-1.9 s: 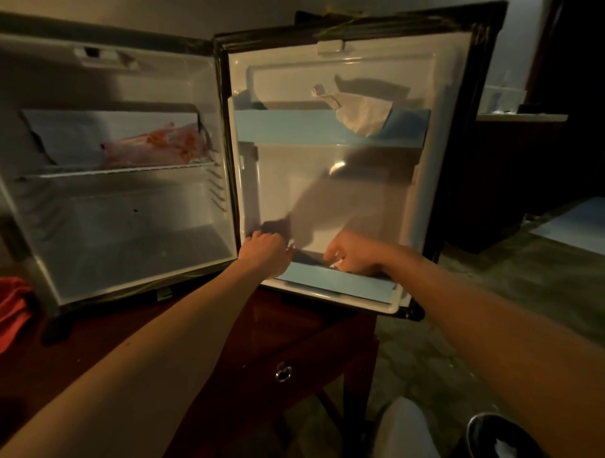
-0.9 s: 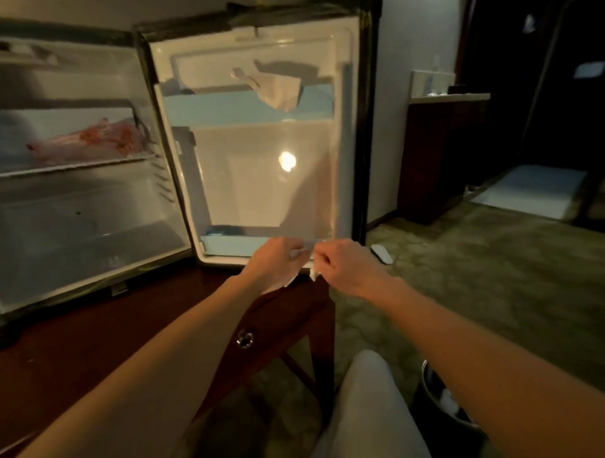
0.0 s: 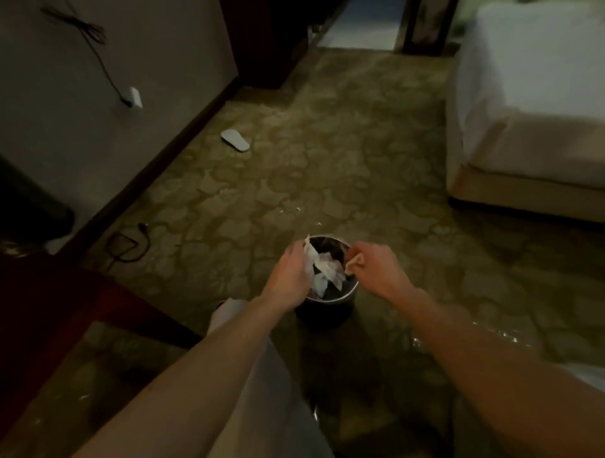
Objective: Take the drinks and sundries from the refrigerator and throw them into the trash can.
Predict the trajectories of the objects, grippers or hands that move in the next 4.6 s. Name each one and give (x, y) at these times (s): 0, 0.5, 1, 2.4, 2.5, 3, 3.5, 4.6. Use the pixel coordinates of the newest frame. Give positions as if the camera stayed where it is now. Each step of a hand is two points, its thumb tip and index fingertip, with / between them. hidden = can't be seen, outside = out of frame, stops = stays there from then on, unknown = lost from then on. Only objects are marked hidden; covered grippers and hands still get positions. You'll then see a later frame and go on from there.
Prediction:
crumpled white tissue: (354, 263) (333, 262) (329, 265) hidden hidden hidden hidden hidden
left hand: (304, 270)/(307, 245) (321, 264)/(313, 249) (300, 255)/(296, 240) outside unknown
right hand: (353, 265)/(346, 259) (330, 251)/(336, 244) (327, 249)/(327, 239) outside outside unknown

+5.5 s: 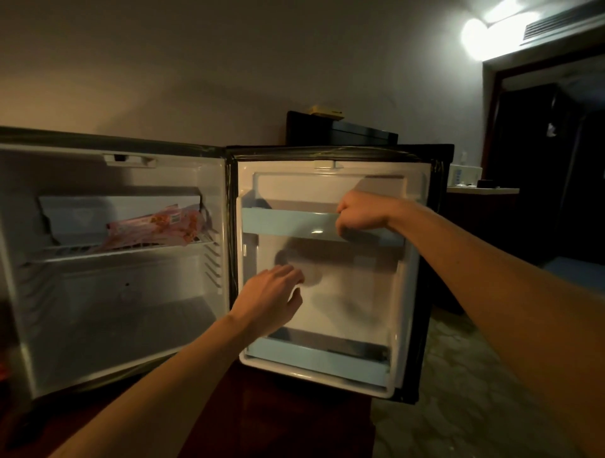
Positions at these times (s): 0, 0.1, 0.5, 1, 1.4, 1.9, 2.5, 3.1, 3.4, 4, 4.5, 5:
small torn white wrapper: hidden hidden hidden hidden hidden hidden hidden (281, 198) (195, 225) (110, 293) (112, 293) (111, 282)
pink plastic snack bag: (156, 228) (156, 228) (156, 228) (156, 228) (156, 228) (156, 228) (156, 228) (156, 228) (156, 228) (156, 228) (144, 224) (143, 232)
left hand: (303, 287)/(307, 275) (304, 272)/(307, 263) (306, 233)/(305, 226) (326, 226)/(321, 215) (338, 218)/(334, 223) (337, 221)/(334, 221) (318, 215)/(325, 221) (280, 194)/(286, 188) (192, 207)/(187, 203) (107, 303)/(122, 291) (113, 298)/(122, 284) (116, 287)/(119, 278)
right hand: (340, 234)/(343, 231) (334, 237)/(337, 231) (334, 230)/(338, 226) (339, 226)/(341, 224) (334, 230)/(335, 228) (337, 226)/(337, 223) (334, 230)/(335, 223) (308, 207)/(300, 190) (227, 234)/(221, 219) (168, 284)/(167, 271) (184, 243)/(160, 203) (175, 231)/(170, 208)

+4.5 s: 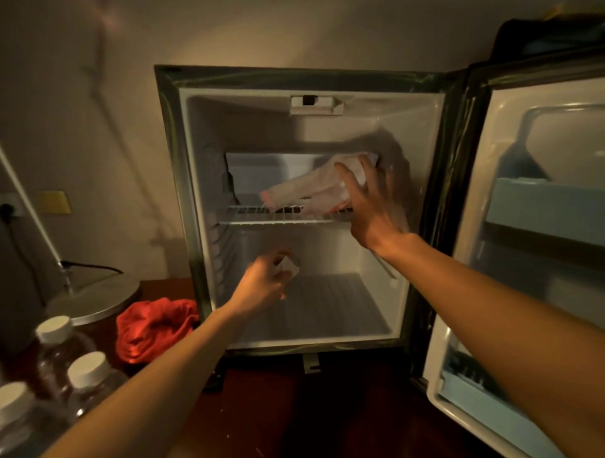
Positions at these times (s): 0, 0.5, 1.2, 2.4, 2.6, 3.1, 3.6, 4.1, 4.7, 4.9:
small torn white wrapper: (286, 268) (288, 257) (294, 246) outside outside outside outside hidden hidden hidden
pink plastic snack bag: (320, 189) (316, 197) (320, 177) hidden hidden hidden outside outside outside outside
left hand: (286, 272)/(296, 259) (290, 261)/(294, 252) (299, 251)/(300, 239) outside outside outside outside outside outside outside
right hand: (362, 218)/(342, 163) (353, 201)/(350, 170) (358, 210)/(354, 206) outside outside unknown

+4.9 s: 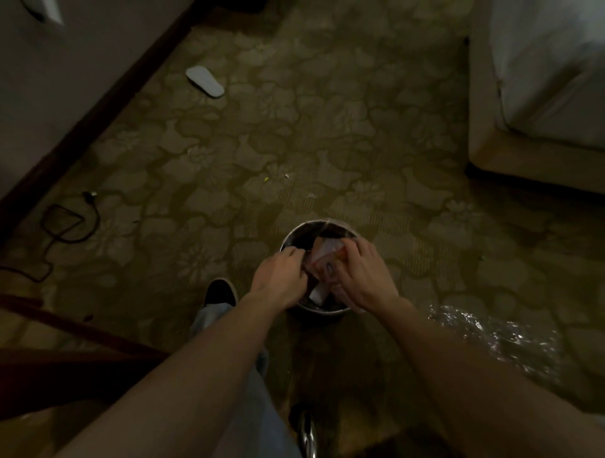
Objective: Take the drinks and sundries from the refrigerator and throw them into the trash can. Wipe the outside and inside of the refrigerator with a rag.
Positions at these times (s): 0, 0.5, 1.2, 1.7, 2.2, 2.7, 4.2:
pink plastic snack bag: (326, 263) (336, 261) outside hidden hidden hidden hidden
left hand: (304, 267)/(306, 249) (295, 279)/(299, 264) outside unknown
right hand: (337, 258)/(345, 238) (318, 277)/(317, 272) outside unknown

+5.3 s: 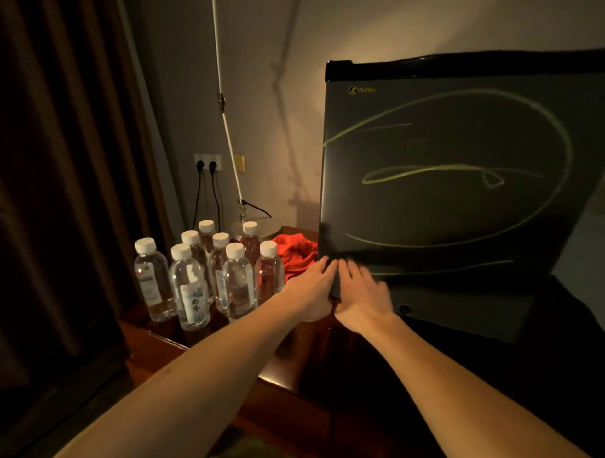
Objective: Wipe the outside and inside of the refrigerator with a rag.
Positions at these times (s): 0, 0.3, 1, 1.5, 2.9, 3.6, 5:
red rag: (295, 253) (295, 253) (289, 254) (299, 257) (359, 257) (343, 247) (405, 225)
left hand: (329, 298)/(336, 254) (320, 281)/(324, 266) (254, 219)/(250, 213) (273, 213)/(268, 212) (357, 186)/(362, 158) (313, 196)/(323, 189) (363, 189)/(367, 164)
right hand: (333, 302)/(341, 255) (325, 281)/(329, 259) (288, 263)/(276, 253) (287, 268)/(280, 247) (342, 172)/(359, 134) (324, 195)/(313, 166) (394, 157)/(381, 132)

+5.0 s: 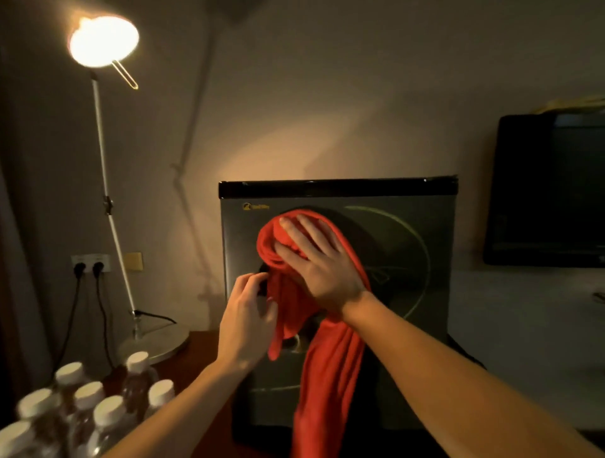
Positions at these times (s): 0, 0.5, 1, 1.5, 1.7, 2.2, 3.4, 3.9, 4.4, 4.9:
red rag: (320, 321) (424, 314) (392, 328) (414, 358) (408, 354) (348, 356) (387, 407) (394, 439) (357, 325) (298, 366)
left hand: (270, 301)/(271, 275) (317, 314)/(317, 281) (312, 315)/(309, 284) (317, 321)/(315, 290) (314, 319)/(313, 288) (250, 333)/(247, 302) (310, 377)/(308, 339) (313, 392)/(313, 350) (298, 352)/(292, 304) (269, 368)/(263, 332)
right hand: (296, 265)/(280, 243) (384, 235)/(375, 208) (379, 230)/(358, 205) (411, 272)/(394, 251) (383, 269)/(379, 242) (301, 265)/(293, 235) (397, 348)/(375, 329) (382, 427)/(363, 377) (333, 225)/(325, 196) (263, 299)/(249, 284)

